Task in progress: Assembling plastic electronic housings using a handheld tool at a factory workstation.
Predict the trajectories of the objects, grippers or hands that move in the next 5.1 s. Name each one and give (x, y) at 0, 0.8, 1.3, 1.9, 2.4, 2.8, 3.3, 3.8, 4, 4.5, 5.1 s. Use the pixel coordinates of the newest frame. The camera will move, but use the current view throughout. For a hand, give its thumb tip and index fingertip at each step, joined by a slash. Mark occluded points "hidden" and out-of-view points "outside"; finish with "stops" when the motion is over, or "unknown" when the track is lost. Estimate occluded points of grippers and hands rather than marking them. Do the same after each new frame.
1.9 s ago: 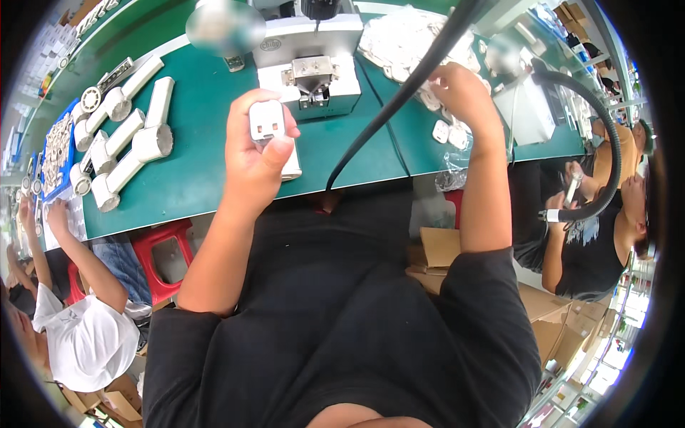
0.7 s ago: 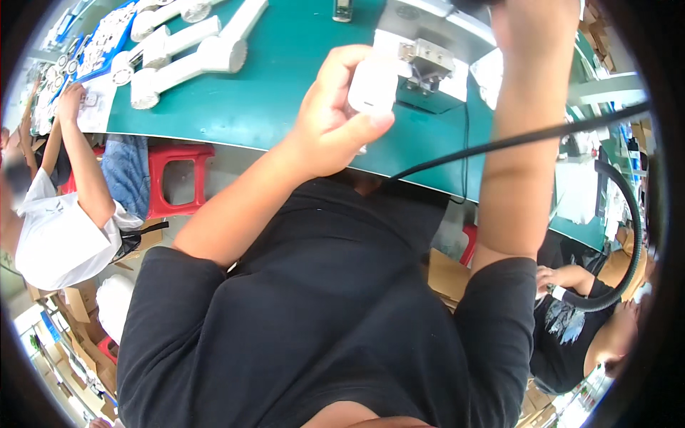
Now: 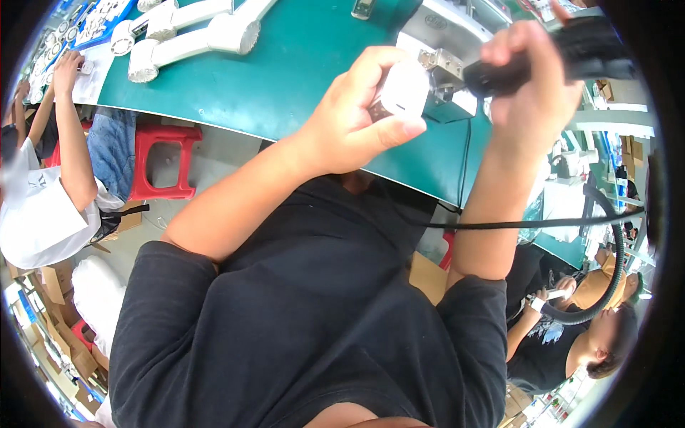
black electric screwdriver: (551, 59) (565, 83) (578, 82) (560, 64) (584, 93) (583, 88) (560, 36) (518, 48) (508, 55) (566, 76) (575, 82)
white handheld fan housing: (394, 98) (408, 110) (395, 101) (401, 107) (416, 115) (415, 119) (390, 110) (388, 110) (388, 106) (394, 111) (409, 119)
small white end cap: (405, 88) (419, 101) (406, 93) (410, 98) (427, 108) (426, 111) (404, 101) (404, 100) (404, 96) (409, 103) (422, 112)
left hand: (419, 130)/(414, 65) (431, 145)/(425, 84) (421, 133)/(419, 71) (422, 142)/(421, 77) (437, 151)/(439, 84) (431, 158)/(433, 83) (419, 143)/(417, 80) (418, 141)/(411, 63) (420, 137)/(409, 52) (423, 144)/(420, 82) (433, 155)/(431, 92)

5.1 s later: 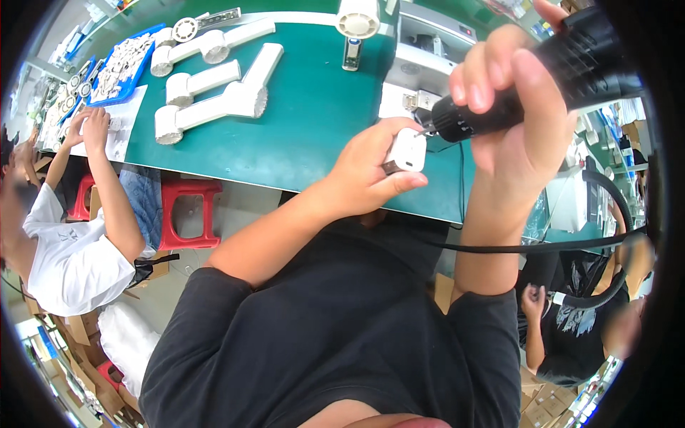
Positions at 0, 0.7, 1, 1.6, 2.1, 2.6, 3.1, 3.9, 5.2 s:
black electric screwdriver: (541, 80) (562, 98) (556, 101) (563, 88) (465, 8) (465, 8) (465, 8) (483, 45) (544, 96)
white handheld fan housing: (401, 156) (172, 11) (166, 79) hidden hidden (173, 77) stops
white handheld fan housing: hidden outside outside outside outside (315, 26) (399, 160) (378, 149) (402, 160)
small white end cap: (409, 150) (164, 6) hidden hidden hidden hidden hidden hidden hidden
small white end cap: hidden hidden hidden hidden hidden (504, 153) (416, 153) (382, 137) (409, 152)
left hand: (423, 184)/(414, 130) (184, 22)/outside (186, 63)/(181, 44) outside outside (200, 27)/outside (431, 180)/(435, 145) (386, 164)/(385, 113) (418, 177)/(412, 127)
right hand: (522, 66)/(525, 11) (560, 86)/(553, 33) (543, 77)/(541, 27) (502, 74)/(523, 45) (524, 165)/(525, 156) (511, 152)/(512, 145) (433, 141)/(425, 132) outside (597, 70)/outside

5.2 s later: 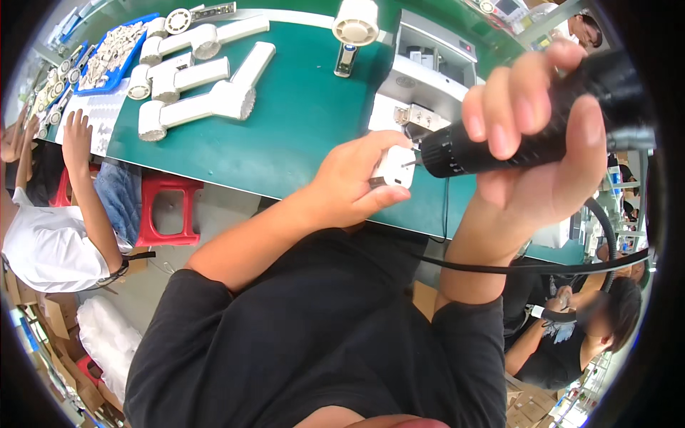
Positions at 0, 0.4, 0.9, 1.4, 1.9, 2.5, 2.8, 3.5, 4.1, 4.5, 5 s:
black electric screwdriver: (541, 123) (513, 92) (484, 76) (478, 71) (549, 101) (544, 121) (556, 120) (504, 69) stops
white handheld fan housing: (390, 174) (364, 164) (373, 166) (373, 161) (381, 164) (402, 166) (163, 14) (151, 75) stops
white handheld fan housing: (527, 134) (527, 134) (527, 134) (527, 134) hidden hidden hidden hidden (531, 126) (515, 179) (387, 181)
small white end cap: (398, 167) (369, 153) (379, 157) (379, 151) (389, 157) (410, 159) (180, 1) hidden hidden hidden hidden
left hand: (405, 194)/(402, 142) (373, 182)/(372, 127) (390, 185)/(386, 131) (386, 182)/(386, 133) (399, 183)/(396, 140) (412, 194)/(415, 143) (189, 19)/outside (189, 60)/(191, 64) (356, 178)/(341, 187) (396, 194)/(402, 142) (392, 191)/(394, 142)
right hand: (607, 118)/(551, 29) (516, 57)/(516, 43) (464, 67)/(467, 49) (460, 74)/(451, 53) (605, 92)/(563, 29) (605, 127)/(572, 51) (595, 117)/(567, 51) (564, 69)/(560, 62) (517, 114)/(530, 118) (487, 189)/(482, 142) (474, 219)/(483, 204)

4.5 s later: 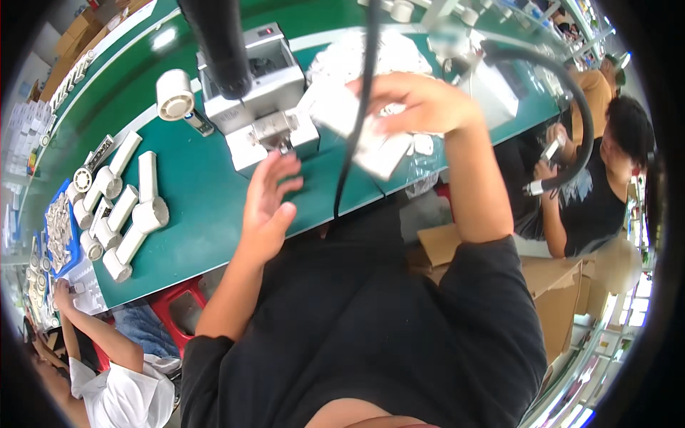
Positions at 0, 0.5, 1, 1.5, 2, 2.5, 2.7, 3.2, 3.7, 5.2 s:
black electric screwdriver: (216, 37) (216, 37) (216, 37) (216, 37) (216, 37) (308, 39) (309, 42) (337, 31) outside (254, 56)
white handheld fan housing: (353, 126) (259, 204) (281, 182) (272, 191) (267, 200) (245, 181) (242, 181) (255, 175) (253, 176) (266, 175)
small white end cap: (407, 145) (408, 144) (348, 113) (269, 189) (257, 199) (237, 177) (235, 177) (249, 172) (245, 171) (257, 170)
left hand: (291, 206)/(278, 154) (282, 208)/(251, 172) (301, 218)/(288, 160) (284, 228)/(273, 154) (257, 229)/(251, 174) (253, 198)/(228, 157) (250, 199)/(226, 159) (268, 193)/(241, 157) (261, 197)/(237, 155) (275, 192)/(241, 153)
right hand: (378, 134)/(344, 97) (411, 157)/(410, 138) (348, 100)/(327, 97) (267, 191)/(241, 174) (264, 121)/(256, 81) (248, 40)/(255, 27) (245, 58)/(249, 36) outside outside outside/(117, 23)

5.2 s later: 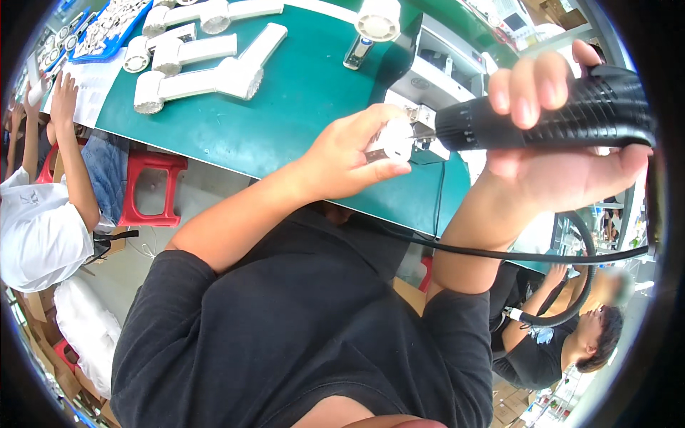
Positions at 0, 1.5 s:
black electric screwdriver: (546, 116) (547, 102)

